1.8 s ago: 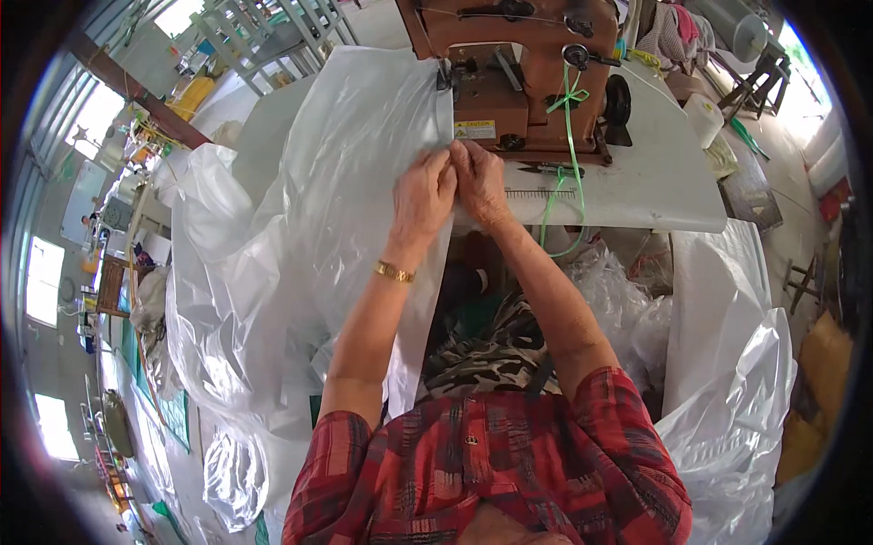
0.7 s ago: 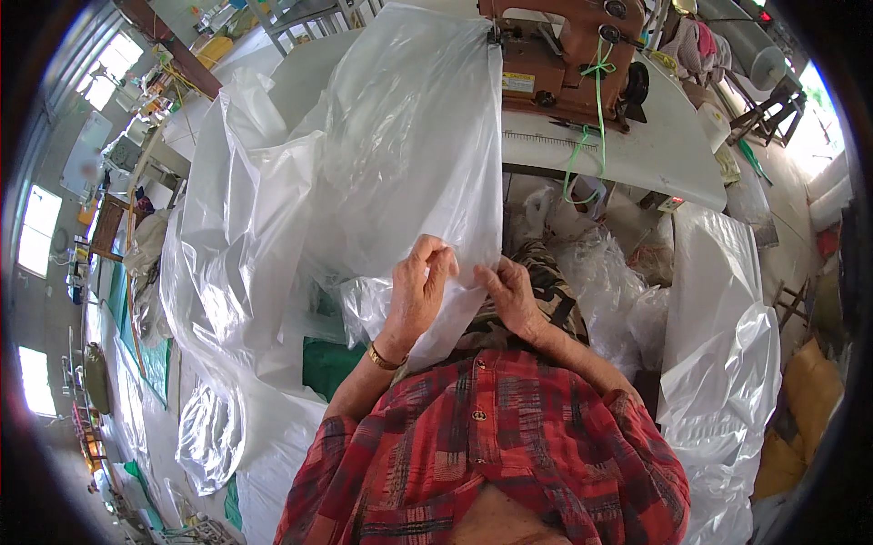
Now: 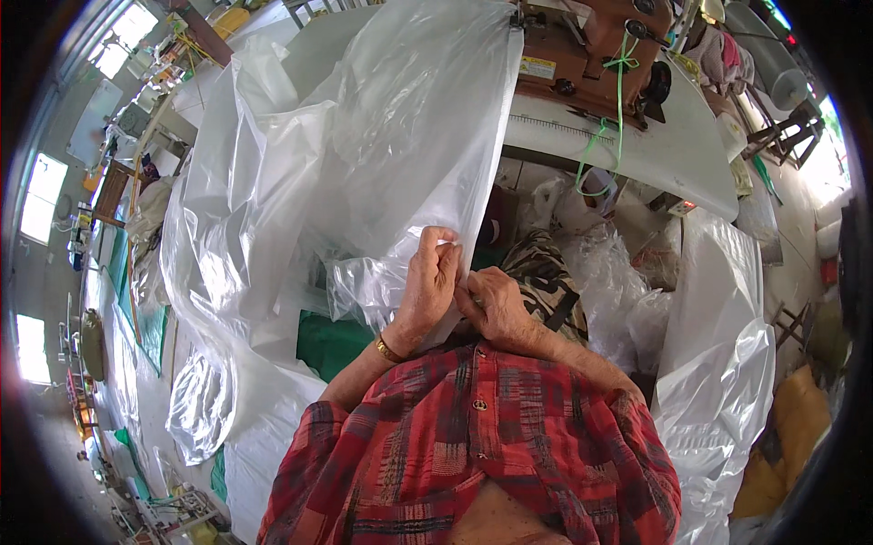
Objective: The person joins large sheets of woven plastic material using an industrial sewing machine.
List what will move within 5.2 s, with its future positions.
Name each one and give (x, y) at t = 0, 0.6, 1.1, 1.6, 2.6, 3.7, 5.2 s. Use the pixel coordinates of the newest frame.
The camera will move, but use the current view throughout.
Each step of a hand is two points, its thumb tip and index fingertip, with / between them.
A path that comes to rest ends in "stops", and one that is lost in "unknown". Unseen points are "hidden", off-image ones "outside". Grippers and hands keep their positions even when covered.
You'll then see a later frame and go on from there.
large translucent white plastic sheet: (378, 166) (371, 177) (374, 175) (382, 155) (407, 84) (391, 136) (384, 125)
left hand: (455, 245)/(457, 242) (469, 258)/(464, 256) (440, 250)/(438, 230) (462, 262)/(468, 236) (490, 144)/(494, 137) (429, 250)/(430, 238) (433, 123)/(434, 105)
right hand: (458, 297)/(468, 296) (456, 300)/(458, 293) (447, 211)/(450, 203) (473, 156)/(472, 159) (500, 86)/(506, 99) (515, 149)/(512, 152) (523, 162)/(522, 163)

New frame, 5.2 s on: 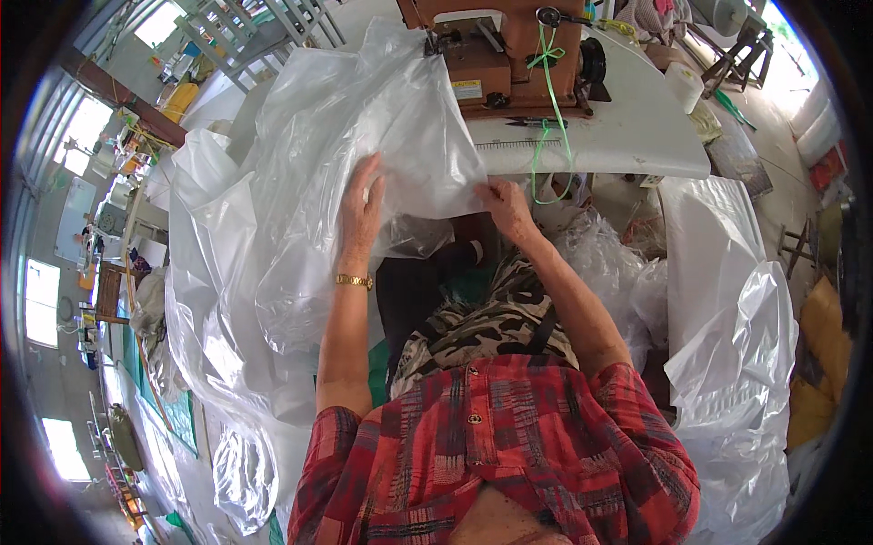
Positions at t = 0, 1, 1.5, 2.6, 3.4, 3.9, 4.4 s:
left hand: (378, 177)/(376, 157) (386, 193)/(390, 179) (388, 198)/(385, 179) (449, 192)/(447, 182) (465, 213)/(474, 196) (465, 222)/(478, 204) (460, 235)/(472, 212)
right hand: (478, 187)/(478, 187) (456, 275)/(458, 277) (450, 238)/(449, 240) (486, 183)/(485, 169) (487, 209)/(498, 219) (494, 188)/(477, 197) (476, 193)/(471, 210)

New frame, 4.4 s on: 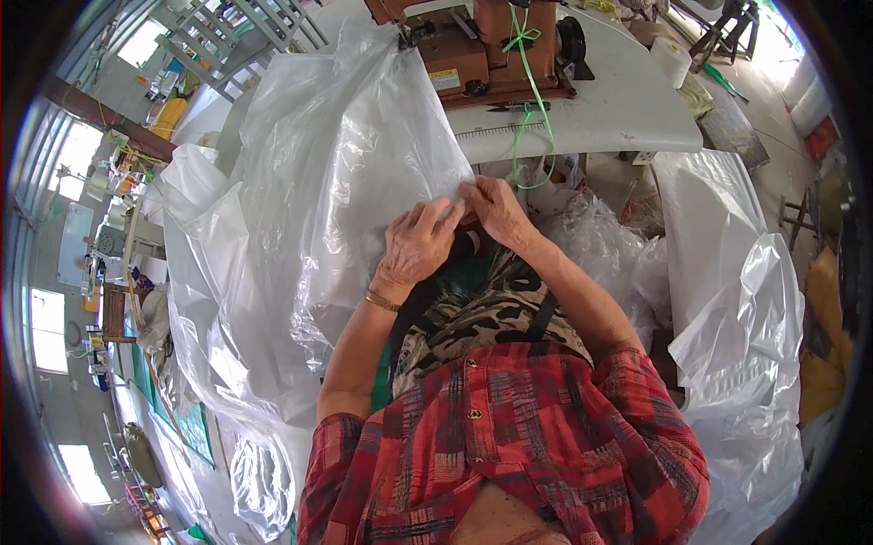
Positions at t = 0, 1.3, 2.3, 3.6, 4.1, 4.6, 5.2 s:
large translucent white plastic sheet: (327, 191) (309, 203) (309, 225) (317, 168) (304, 175) (285, 161) (285, 145)
left hand: (450, 227)/(459, 203) (461, 182)/(472, 179) (460, 204)/(472, 210) (440, 203)/(443, 198) (421, 125)/(420, 123) (406, 78)/(406, 75) (405, 72)/(400, 68)
right hand: (461, 184)/(459, 201) (470, 200)/(474, 188) (459, 186)/(472, 195) (444, 109)/(430, 87) (431, 102)/(416, 84) (427, 81)/(420, 69) (423, 72)/(419, 60)

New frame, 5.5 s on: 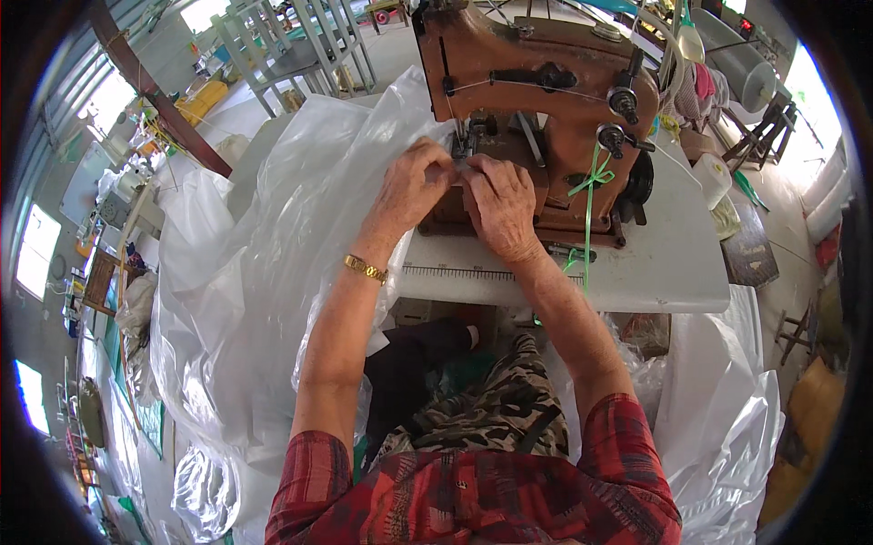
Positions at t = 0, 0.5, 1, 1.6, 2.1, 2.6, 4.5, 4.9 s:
large translucent white plastic sheet: (300, 225) (299, 229) (298, 229) (298, 235) (293, 236) (291, 237) (290, 293) (286, 308)
left hand: (449, 173)/(445, 165) (429, 184)/(443, 172) (428, 177)/(443, 164) (431, 167)/(446, 154) (435, 163)/(446, 149) (438, 163)/(446, 150) (384, 189)/(383, 191) (384, 184)/(383, 188)
right hand: (470, 189)/(467, 172) (466, 191)/(468, 176) (462, 192)/(468, 166) (460, 193)/(472, 161) (460, 193)/(471, 160) (460, 194)/(472, 161) outside outside

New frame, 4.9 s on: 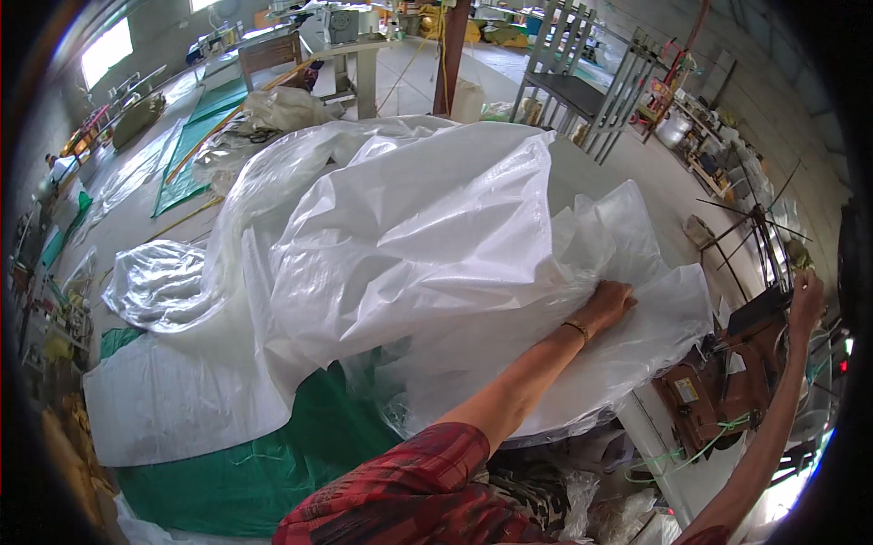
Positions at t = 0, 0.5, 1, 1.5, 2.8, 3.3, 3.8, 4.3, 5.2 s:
large translucent white plastic sheet: (464, 286) (529, 297) (536, 322) (536, 315) (526, 329) (536, 371) (535, 375) (537, 380) (532, 381)
left hand: (632, 302)/(625, 301) (623, 297)/(609, 296) (579, 323)/(560, 321) (523, 259)/(528, 234) (577, 440)/(585, 424) (563, 455)/(567, 453) (573, 458)/(574, 448) (566, 461)/(568, 456) (557, 467)/(566, 461)
right hand: (803, 269)/(805, 279) (772, 307)/(783, 296) (588, 430)/(583, 424) (521, 421)/(515, 411) (537, 437)/(522, 442) (524, 474)/(522, 478) (514, 475)/(518, 481) (508, 482)/(516, 487) (512, 489)/(524, 482)

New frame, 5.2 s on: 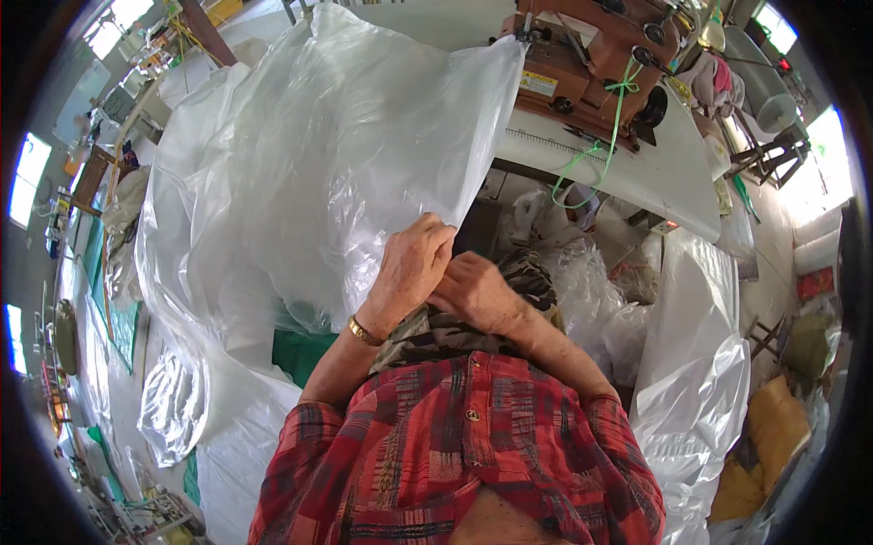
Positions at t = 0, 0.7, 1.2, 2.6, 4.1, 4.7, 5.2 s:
large translucent white plastic sheet: (341, 184) (332, 181) (330, 191) (329, 195) (337, 156) stops
left hand: (448, 240)/(452, 228) (434, 271)/(455, 231) (432, 265)/(445, 228) (441, 241)/(437, 208) (466, 248)/(476, 231) stops
right hand: (435, 293)/(434, 278) (518, 83)/(502, 73) (522, 88)/(505, 74) (511, 65)/(505, 60) (495, 48)/outside outside outside

